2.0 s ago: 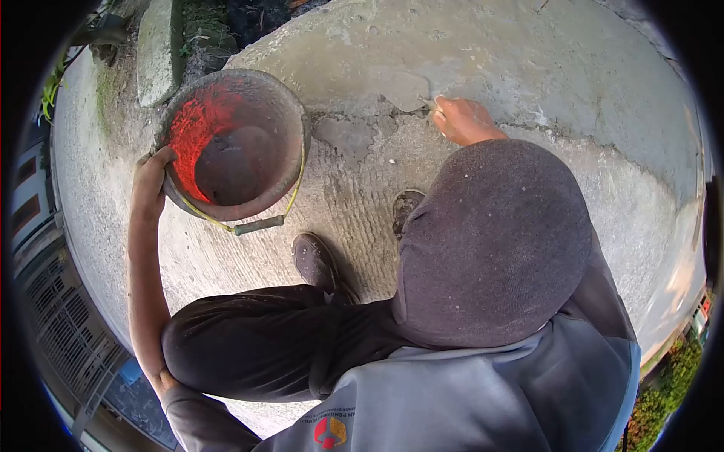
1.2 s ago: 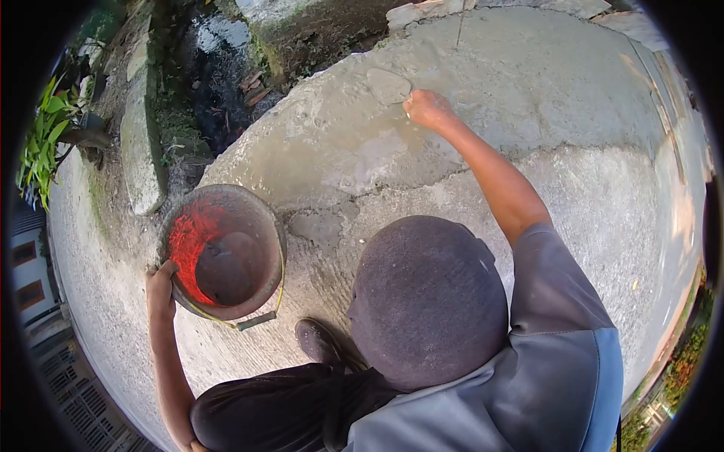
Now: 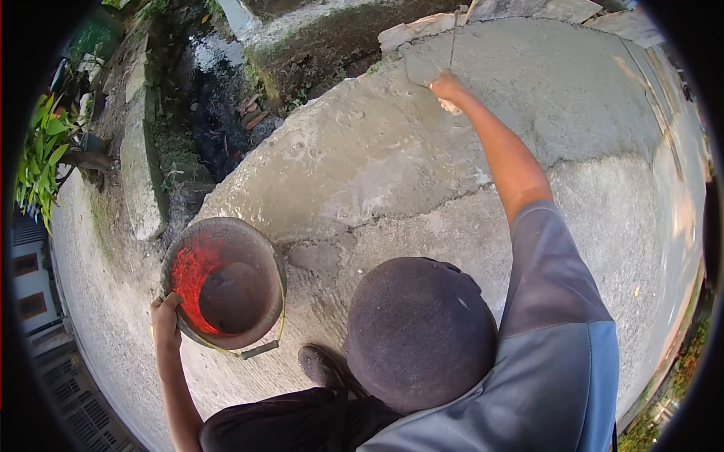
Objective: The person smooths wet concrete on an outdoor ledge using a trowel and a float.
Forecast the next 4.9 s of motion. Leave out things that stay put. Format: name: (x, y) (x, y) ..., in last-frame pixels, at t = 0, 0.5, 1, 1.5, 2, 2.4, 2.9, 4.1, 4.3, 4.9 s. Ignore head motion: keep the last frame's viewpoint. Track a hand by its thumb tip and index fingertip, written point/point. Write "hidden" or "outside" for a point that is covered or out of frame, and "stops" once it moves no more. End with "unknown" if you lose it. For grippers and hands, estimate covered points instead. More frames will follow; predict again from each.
red cement-coated bucket: (223, 282) (224, 282) (224, 282) (223, 282) (223, 282) (222, 280) (222, 282) (220, 277) (210, 263) (182, 245)
wooden-handled trowel: (424, 76) (407, 82) (360, 135) (394, 122) (433, 97) (414, 81) (491, 108) (343, 185) (209, 224) (198, 195)
left hand: (178, 298)/(177, 301) (176, 293)/(176, 298) (177, 297)/(177, 298) (177, 294)/(177, 295) (177, 298)/(176, 299) (176, 297)/(175, 296) (177, 297)/(176, 299) (176, 281)/(179, 286) (169, 265)/(171, 268) (148, 249)/(151, 247)
right hand: (428, 83)/(434, 91) (408, 90)/(418, 97) (384, 144)/(391, 142) (421, 133)/(427, 131) (449, 106)/(455, 105) (419, 89)/(428, 96) (495, 122)/(498, 121) (351, 203)/(360, 187) (244, 229)/(229, 215) (231, 215)/(225, 192)

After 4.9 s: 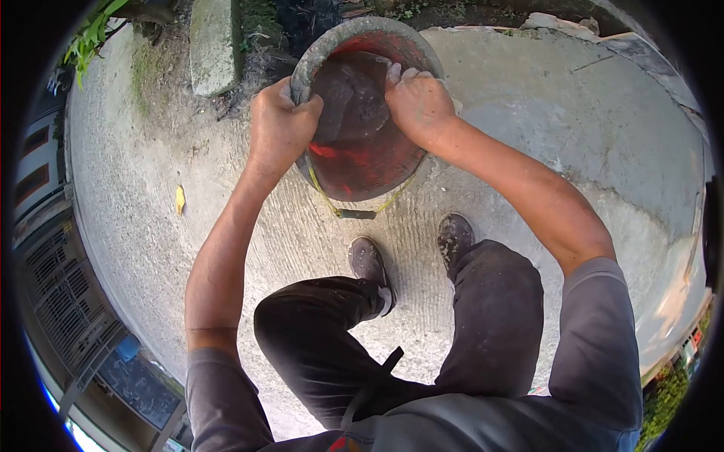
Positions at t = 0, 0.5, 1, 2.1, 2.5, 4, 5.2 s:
red cement-coated bucket: (364, 110) (665, 247) (686, 340) hidden hidden (598, 193) (601, 194)
wooden-handled trowel: (371, 68) (528, 137) (662, 300) (697, 221) (684, 214) (578, 192) (577, 188)
left hand: (313, 97)/(311, 97) (612, 319)/(568, 343) unknown
right hand: (404, 101)/(404, 79) (525, 268)/(550, 198) (645, 343)/(658, 303) (692, 264)/(689, 253) (684, 251)/(677, 244) (589, 196)/(582, 185) (590, 185)/(584, 174)

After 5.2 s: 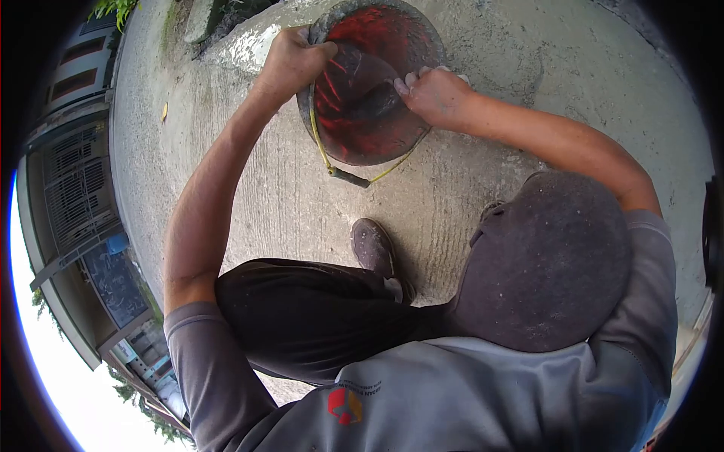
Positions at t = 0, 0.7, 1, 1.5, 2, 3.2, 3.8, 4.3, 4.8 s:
red cement-coated bucket: (369, 81) (390, 82) (398, 87) (399, 66) (383, 65) (394, 78) (380, 90) (398, 98) (394, 84)
wooden-handled trowel: (376, 95) (392, 67) (411, 105) (407, 107) (520, 60) (390, 71) (392, 114) (393, 124) (447, 93)
left hand: (331, 49)/(327, 53) (363, 42)/(352, 47) (373, 50)/(360, 53) (360, 31)/(356, 41) (330, 31)/(327, 40) (362, 41)/(349, 49) (339, 57)/(328, 63) (374, 65)/(362, 65) (362, 47)/(354, 51)
right hand: (421, 99)/(397, 78) (420, 74)/(422, 70) (425, 103)/(425, 104) (424, 116)/(427, 117) (536, 73)/(533, 75) (422, 84)/(423, 85) (407, 114)/(416, 115) (393, 123)/(406, 129) (471, 101)/(480, 99)

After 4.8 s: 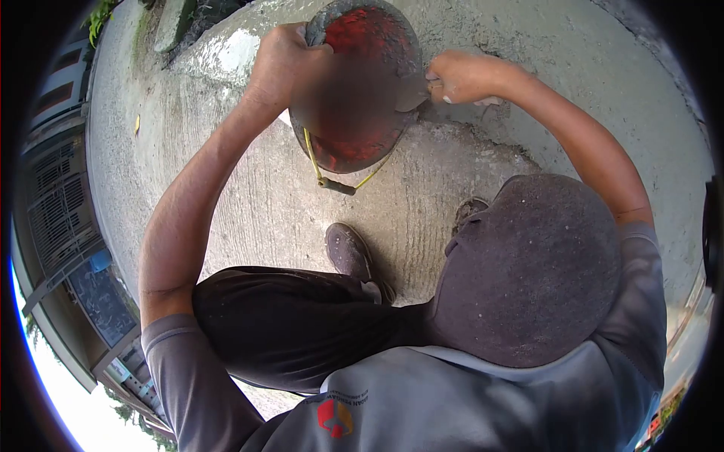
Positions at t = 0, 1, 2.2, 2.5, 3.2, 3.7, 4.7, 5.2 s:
red cement-coated bucket: (355, 86) hidden hidden hidden outside (260, 51) (238, 139) (238, 140)
wooden-handled trowel: (414, 90) hidden outside outside (559, 39) (536, 62) (498, 17) (526, 39)
left hand: (320, 49)/(312, 53) outside outside outside unknown
right hand: (440, 97)/(449, 94) (555, 20)/(551, 14) (570, 39)/(572, 22) (567, 48)/(564, 31) (579, 74)/(579, 61) (570, 105)/(566, 85) (531, 32)/(529, 22) (541, 52)/(544, 56)

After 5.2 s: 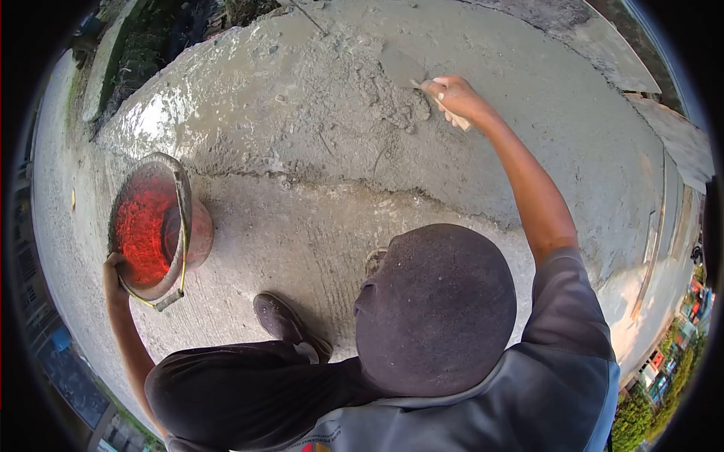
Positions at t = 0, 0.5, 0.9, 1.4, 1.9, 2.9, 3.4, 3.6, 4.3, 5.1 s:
wooden-handled trowel: (412, 77) (445, 116) (441, 141) (393, 76) (389, 97) (393, 91) (393, 72) (378, 46) (368, 12) (341, 17)
right hand: (427, 88)/(435, 89) (472, 139)/(478, 131) (485, 158)/(479, 138) (441, 82)/(444, 83) (434, 106)/(429, 91) (442, 94)/(439, 77) (435, 78)/(434, 63) (415, 50)/(422, 42) (393, 18)/(404, 16) (365, 19)/(378, 16)

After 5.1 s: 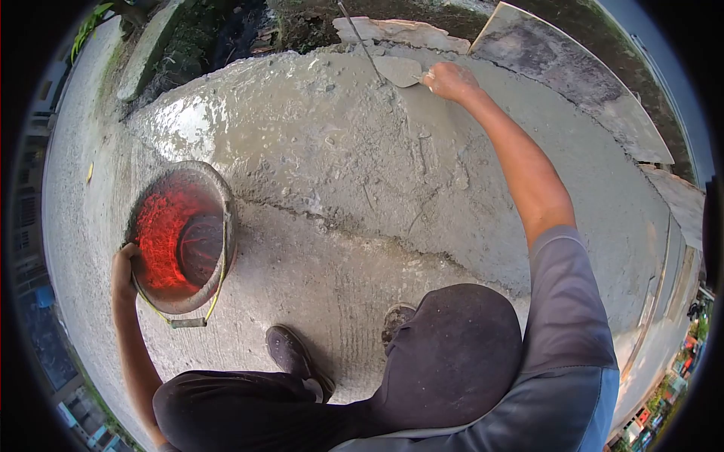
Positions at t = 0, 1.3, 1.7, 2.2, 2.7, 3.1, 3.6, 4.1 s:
wooden-handled trowel: (404, 72) (468, 68) (474, 84) (410, 58) (445, 103) (458, 75) (434, 101) (401, 168)
right hand: (426, 81)/(437, 79) (477, 84)/(486, 90) (469, 96)/(479, 101) (406, 79)/(415, 79) (478, 122)/(479, 111) (464, 92)/(469, 102) (443, 121)/(449, 125) (438, 191)/(440, 179)

